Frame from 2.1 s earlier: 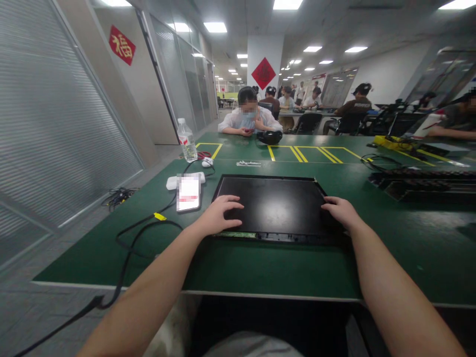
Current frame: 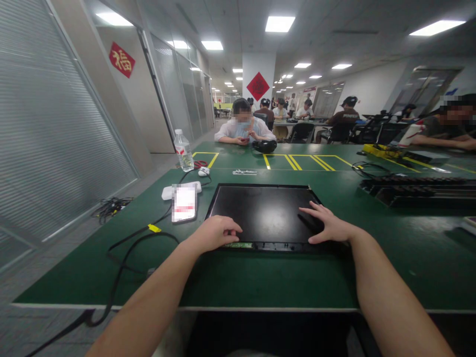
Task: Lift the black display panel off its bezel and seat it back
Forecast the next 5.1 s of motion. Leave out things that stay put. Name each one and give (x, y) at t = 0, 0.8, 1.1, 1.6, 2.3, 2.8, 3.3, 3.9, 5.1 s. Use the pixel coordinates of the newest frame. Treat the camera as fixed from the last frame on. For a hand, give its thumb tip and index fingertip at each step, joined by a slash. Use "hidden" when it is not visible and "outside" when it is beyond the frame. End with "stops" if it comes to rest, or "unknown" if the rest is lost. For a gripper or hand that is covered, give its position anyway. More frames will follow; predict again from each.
left hand: (237, 239)/(241, 235) (237, 238)/(240, 235) (237, 238)/(241, 235) (236, 238)/(241, 235) (238, 239)/(242, 233) (237, 239)/(241, 233) (237, 238)/(241, 234) (240, 240)/(242, 234) (221, 215)/(222, 213)
right hand: (309, 242)/(299, 210) (308, 243)/(299, 208) (308, 242)/(298, 208) (307, 243)/(297, 210) (305, 245)/(296, 211) (305, 243)/(297, 212) (304, 242)/(298, 212) (303, 242)/(297, 211) (312, 212)/(311, 205)

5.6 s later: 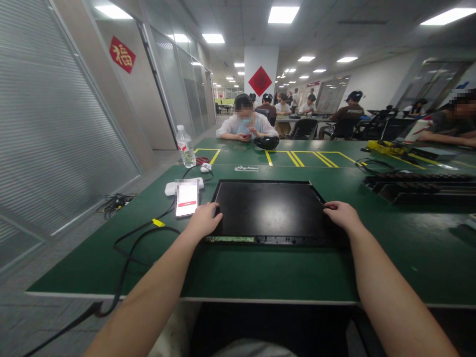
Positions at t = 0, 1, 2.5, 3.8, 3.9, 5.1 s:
black display panel: (266, 208) (269, 202) (268, 205) (265, 201) (265, 199) (272, 188)
left hand: (219, 214)/(220, 206) (220, 203)/(216, 191) (226, 209)/(221, 199) (219, 202)/(216, 192) (218, 199)/(217, 188) (202, 190)/(205, 181)
right hand: (324, 210)/(321, 207) (324, 210)/(325, 208) (321, 210)/(322, 208) (318, 210)/(319, 208) (318, 209)/(319, 209) (337, 193)/(331, 191)

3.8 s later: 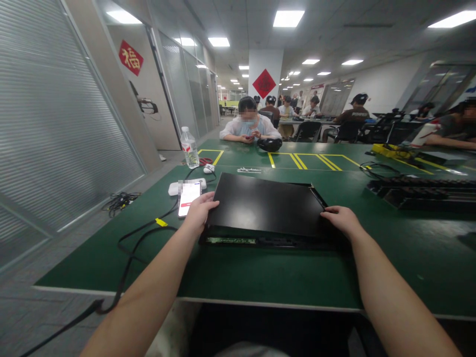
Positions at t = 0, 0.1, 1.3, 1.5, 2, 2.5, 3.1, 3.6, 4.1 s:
black display panel: (267, 203) (268, 201) (274, 191) (277, 192) (320, 188) (358, 188) (361, 193) (356, 192) (351, 193)
left hand: (221, 203)/(218, 193) (221, 200)/(220, 189) (205, 191)/(208, 182) (209, 191)/(213, 184) (227, 207)/(226, 202) (230, 216)/(232, 212) (231, 219)/(233, 216) (233, 220)/(235, 217) (235, 223)/(237, 219)
right hand: (321, 213)/(322, 212) (321, 213)/(322, 212) (341, 197)/(335, 195) (348, 198)/(341, 190) (366, 200)/(369, 195) (371, 201)/(383, 203) (373, 205)/(383, 207) (364, 206)/(374, 207) (357, 207)/(365, 205)

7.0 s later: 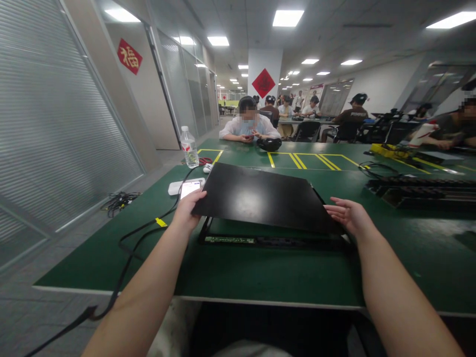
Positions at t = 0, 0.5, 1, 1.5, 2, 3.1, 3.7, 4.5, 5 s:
black display panel: (263, 195) (262, 197) (267, 201) stops
left hand: (208, 194)/(208, 188) (211, 196)/(210, 189) (217, 200)/(217, 194) (217, 199)/(215, 192) (220, 202)/(219, 196) (223, 205)/(222, 200) (221, 206)/(218, 195) stops
right hand: (334, 205)/(331, 199) (332, 205)/(329, 200) (333, 204)/(331, 203) (332, 203)/(330, 203) (332, 205)/(329, 206) (329, 208)/(327, 210) stops

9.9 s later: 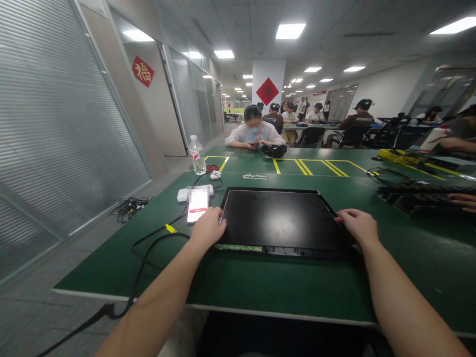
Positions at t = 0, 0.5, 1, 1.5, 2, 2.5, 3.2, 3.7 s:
black display panel: (274, 219) (274, 219) (277, 214) (276, 212) stops
black bezel frame with green circuit strip: (277, 252) (277, 252) (277, 245) (276, 242) (277, 242) (277, 242) (279, 248) (279, 250)
left hand: (223, 219)/(223, 217) (216, 223)/(216, 224) (217, 216)/(219, 215) (224, 210)/(219, 206) (223, 208)/(220, 206) (229, 208)/(220, 200) (231, 208)/(228, 203) (231, 210)/(231, 201)

